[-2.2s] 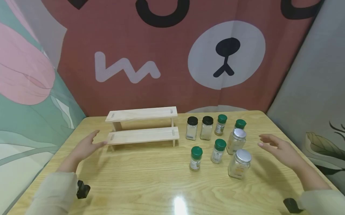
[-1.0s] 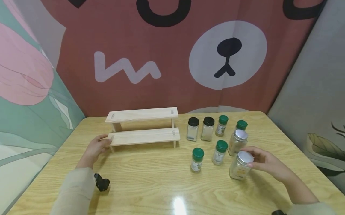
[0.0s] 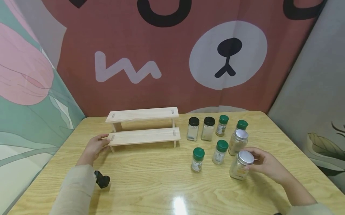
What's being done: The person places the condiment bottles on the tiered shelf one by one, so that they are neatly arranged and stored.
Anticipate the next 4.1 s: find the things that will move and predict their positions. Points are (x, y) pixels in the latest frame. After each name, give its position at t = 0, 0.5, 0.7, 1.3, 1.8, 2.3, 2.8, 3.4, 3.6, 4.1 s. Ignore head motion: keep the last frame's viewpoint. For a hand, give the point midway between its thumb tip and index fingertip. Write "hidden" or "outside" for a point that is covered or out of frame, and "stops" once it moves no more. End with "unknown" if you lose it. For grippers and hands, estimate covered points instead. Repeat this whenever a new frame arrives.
square glass jar with silver lid: (242, 165) (245, 166) (247, 164) (248, 158) (234, 146) (216, 129) (188, 116) (165, 104) (159, 103) (141, 104)
right hand: (245, 159) (248, 159) (251, 157) (253, 149) (239, 138) (219, 119) (189, 105) (165, 94) (158, 93) (140, 95)

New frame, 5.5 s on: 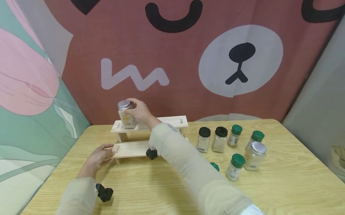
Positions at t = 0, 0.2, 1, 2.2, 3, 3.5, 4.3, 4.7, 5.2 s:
right hand: (125, 105) (127, 102) (147, 97) (185, 114) (237, 132) (263, 136) (274, 143) (268, 146) (263, 149)

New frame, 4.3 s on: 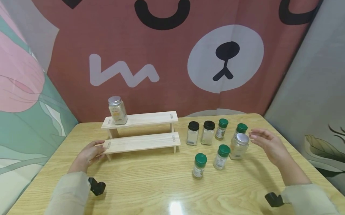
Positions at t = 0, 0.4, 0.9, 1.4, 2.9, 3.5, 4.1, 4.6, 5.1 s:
square glass jar with silver lid: (239, 146) (239, 146) (238, 145) (239, 146) (243, 147) (241, 139) (236, 130) (220, 124) (204, 117)
right hand: (254, 134) (250, 137) (246, 140) (243, 141) (245, 139) (243, 131) (237, 120) (224, 112) (208, 105)

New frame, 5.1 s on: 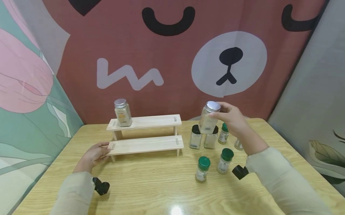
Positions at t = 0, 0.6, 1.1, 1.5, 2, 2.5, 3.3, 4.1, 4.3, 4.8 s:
square glass jar with silver lid: (209, 118) (188, 114) (170, 115) (159, 115) (150, 114) (144, 112) (141, 112) stops
right hand: (211, 109) (189, 106) (170, 106) (158, 107) (150, 105) (143, 104) (139, 104) (145, 100) (147, 100) (157, 104)

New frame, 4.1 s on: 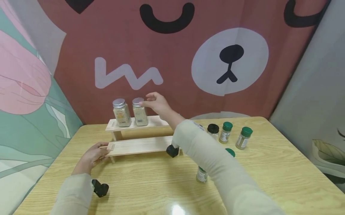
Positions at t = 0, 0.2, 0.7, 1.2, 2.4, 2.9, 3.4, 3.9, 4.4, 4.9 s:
spice bottle with green cap: (230, 153) (230, 153) (230, 153) (230, 153) (230, 153) (230, 153) (230, 153) (226, 161) stops
right hand: (144, 99) (147, 100) (157, 103) (178, 109) (230, 134) (231, 143) (231, 150) (230, 154) stops

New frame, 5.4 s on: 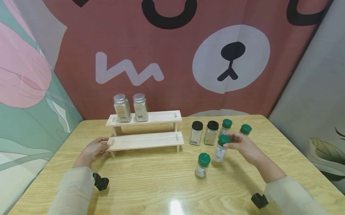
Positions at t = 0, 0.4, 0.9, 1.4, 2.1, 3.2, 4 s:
spice bottle with green cap: (222, 148) (215, 135) (201, 116) (185, 109) (164, 105) (157, 107) (157, 108)
right hand: (225, 140) (219, 126) (205, 108) (188, 101) (166, 95) (157, 99) (162, 99)

